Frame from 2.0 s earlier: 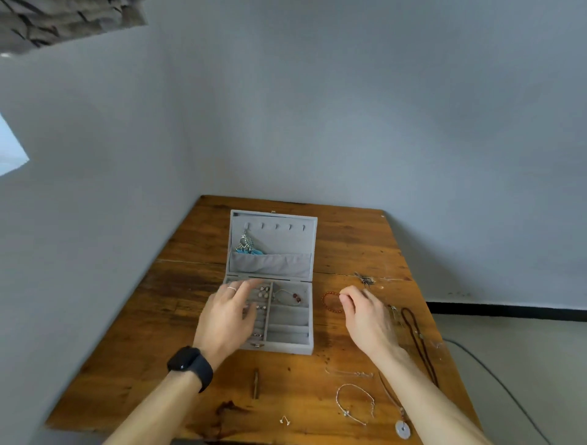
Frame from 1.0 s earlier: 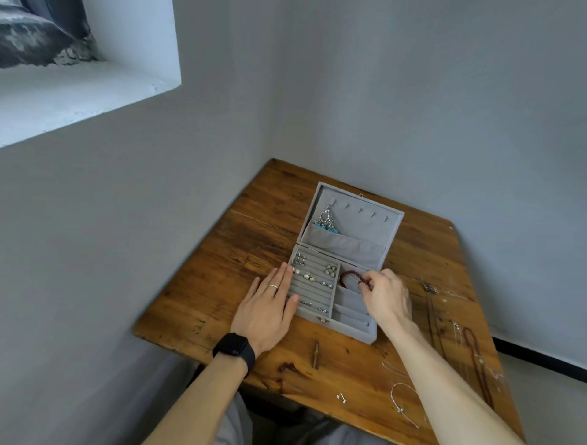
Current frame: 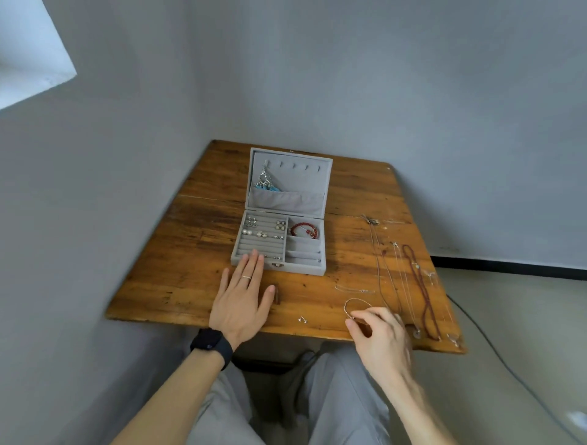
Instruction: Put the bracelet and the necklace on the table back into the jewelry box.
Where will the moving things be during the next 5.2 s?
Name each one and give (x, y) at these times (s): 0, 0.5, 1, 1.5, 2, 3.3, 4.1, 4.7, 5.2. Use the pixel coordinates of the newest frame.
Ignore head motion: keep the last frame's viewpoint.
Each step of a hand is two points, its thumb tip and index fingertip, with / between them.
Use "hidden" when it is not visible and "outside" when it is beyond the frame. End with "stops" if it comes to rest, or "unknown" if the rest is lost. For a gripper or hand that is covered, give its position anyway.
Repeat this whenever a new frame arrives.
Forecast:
silver bracelet: (358, 308) (352, 312) (314, 238) (298, 233) (297, 232) (304, 249) stops
brown cord necklace with pendant: (382, 271) (382, 271) (382, 271) (382, 271) (382, 271) (382, 271) (387, 278) (389, 266) (408, 306)
left hand: (271, 284)/(259, 253) (274, 287)/(260, 255) (274, 287)/(260, 254) (273, 286)/(258, 254) (273, 287)/(258, 254) (270, 287)/(257, 255) (274, 287)/(260, 257) (374, 299)/(369, 320) (396, 259)/(399, 261)
right hand: (351, 325)/(354, 316) (357, 315)/(355, 310) (324, 238)/(319, 234) (306, 228)/(302, 223) (305, 227)/(301, 223) (309, 257)/(311, 244) (397, 326)/(410, 329) (405, 308)/(409, 310) (436, 361)/(438, 364)

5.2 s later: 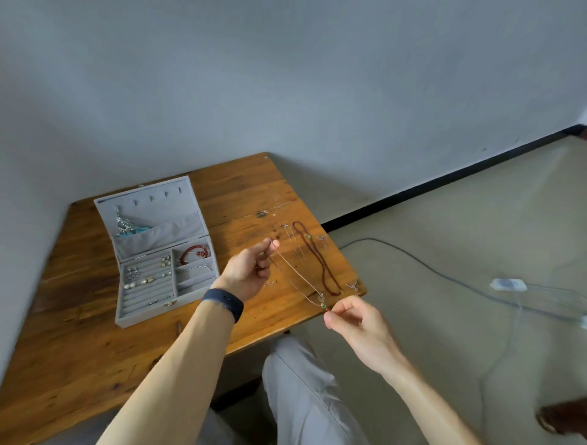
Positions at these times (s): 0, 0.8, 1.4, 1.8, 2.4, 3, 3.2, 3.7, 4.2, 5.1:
brown cord necklace with pendant: (298, 278) (149, 266) (59, 185) (91, 181) (111, 167) (110, 176) (122, 193) (127, 202) (139, 207) (140, 214)
left hand: (270, 243)/(274, 243) (74, 228)/(91, 240) outside/(14, 152) (50, 124)/(69, 136) (100, 139)/(109, 149) (92, 145)/(103, 153) (111, 173)/(114, 178) (122, 192)/(120, 188) (120, 199)/(121, 196) (127, 221)/(129, 206)
right hand: (326, 317)/(331, 317) (247, 278)/(250, 276) (166, 213)/(165, 215) (163, 223)/(160, 227) (143, 188)/(139, 182) (133, 190)/(139, 200) (153, 206)/(158, 213) (153, 219)/(154, 220) (147, 200)/(144, 202) (129, 192)/(130, 193)

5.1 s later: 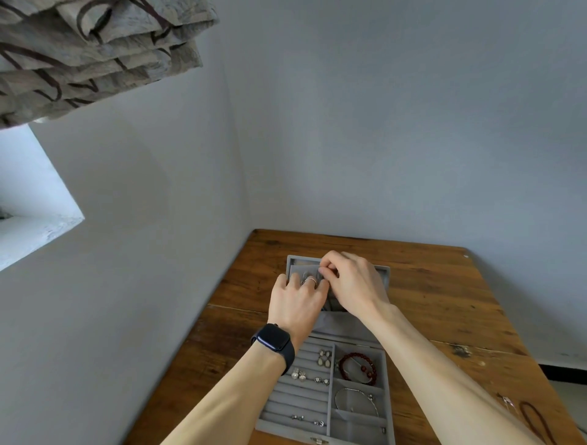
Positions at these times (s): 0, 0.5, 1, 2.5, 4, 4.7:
brown cord necklace with pendant: (328, 301) (331, 298) (327, 289) (321, 292) stops
dark red beaded necklace: (537, 423) (537, 423) (537, 423) (537, 423) (537, 423) outside
left hand: (307, 295)/(316, 279) (311, 297)/(315, 288) (312, 299)/(317, 288) (296, 278)/(277, 245) outside outside
right hand: (323, 266)/(323, 266) (331, 271)/(327, 269) (326, 265)/(326, 265) (343, 298)/(341, 297) outside outside

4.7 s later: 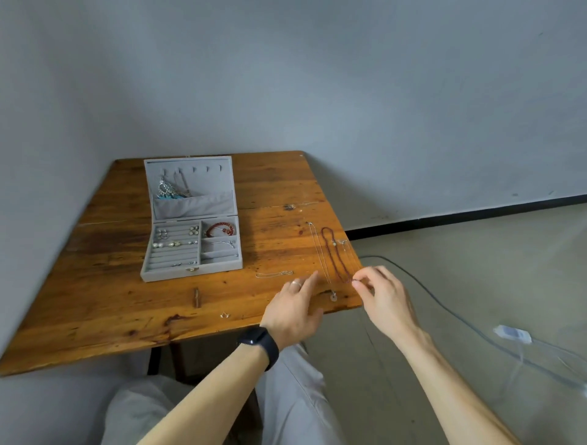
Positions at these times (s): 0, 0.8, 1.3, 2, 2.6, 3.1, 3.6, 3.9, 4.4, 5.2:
dark red beaded necklace: (338, 255) (324, 230) (271, 219) (207, 201) (192, 170) (200, 179) (201, 189) (199, 190) (195, 184) (196, 180)
left hand: (323, 305)/(317, 266) (297, 228)/(289, 245) (215, 209)/(226, 207) (149, 147)/(147, 153) (175, 102)/(177, 105) (190, 140)/(191, 143) (188, 159)/(187, 165) (188, 167)/(180, 172) (188, 173)/(177, 164) (241, 242)/(245, 215)
right hand: (356, 283)/(356, 283) (372, 196)/(369, 196) (319, 232)/(315, 230) (248, 211)/(245, 205) (208, 180)/(207, 175) (209, 180)/(206, 176) (199, 164)/(203, 164) (199, 162)/(201, 164) (198, 180)/(201, 180) (271, 250)/(268, 239)

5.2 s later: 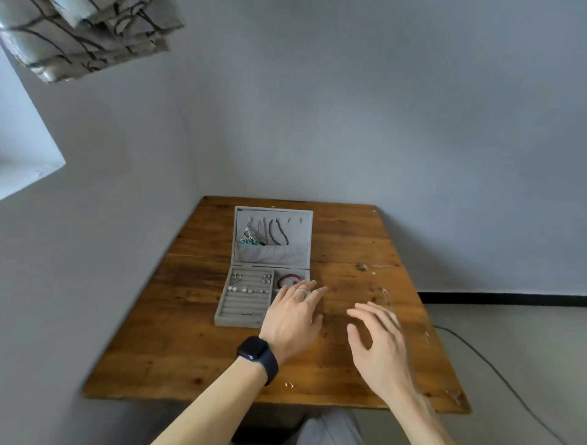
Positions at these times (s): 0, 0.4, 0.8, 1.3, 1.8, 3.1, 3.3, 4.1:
thin silver chain necklace: (438, 365) (438, 365) (438, 365) (455, 368) (475, 344) (316, 305) (315, 293) (311, 270)
left hand: (320, 311)/(326, 281) (372, 406)/(373, 368) (371, 424)/(373, 380) (413, 391)/(411, 347) (482, 333)/(482, 340) (289, 259)/(292, 275) (314, 261)/(320, 274) (286, 235)/(287, 248)
right hand: (351, 328)/(350, 315) (440, 437)/(444, 415) (456, 427)/(461, 410) (474, 374)/(472, 374) (485, 309)/(477, 306) (335, 319)/(330, 313) (325, 309)/(324, 289) (329, 281)/(321, 285)

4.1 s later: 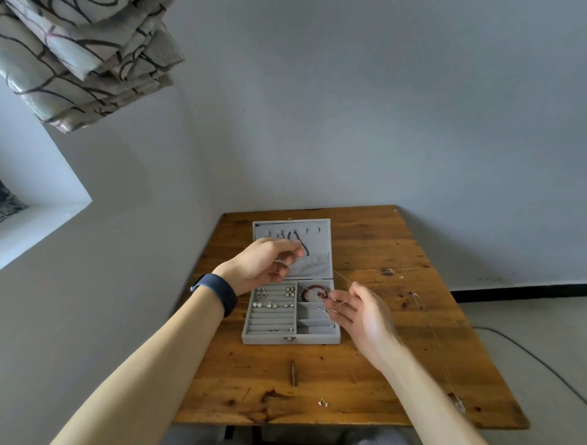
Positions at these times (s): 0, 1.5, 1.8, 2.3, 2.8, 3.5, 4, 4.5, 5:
thin silver chain necklace: (330, 277) (335, 248) (329, 260) (323, 245) (308, 238) stops
left hand: (301, 245)/(303, 257) (305, 228)/(294, 218) (306, 228)/(295, 220) (298, 238)/(298, 236) (293, 266)/(295, 262) (292, 253)/(293, 242) (265, 228)/(258, 213) (259, 227)/(259, 218) (258, 227)/(256, 216)
right hand: (350, 287)/(342, 292) (351, 256)/(349, 256) (345, 273)/(342, 274) (336, 252)/(335, 243) (312, 242)/(312, 241) (319, 260)/(321, 250) (321, 265)/(325, 264) (322, 285)/(328, 268) (323, 285)/(329, 267)

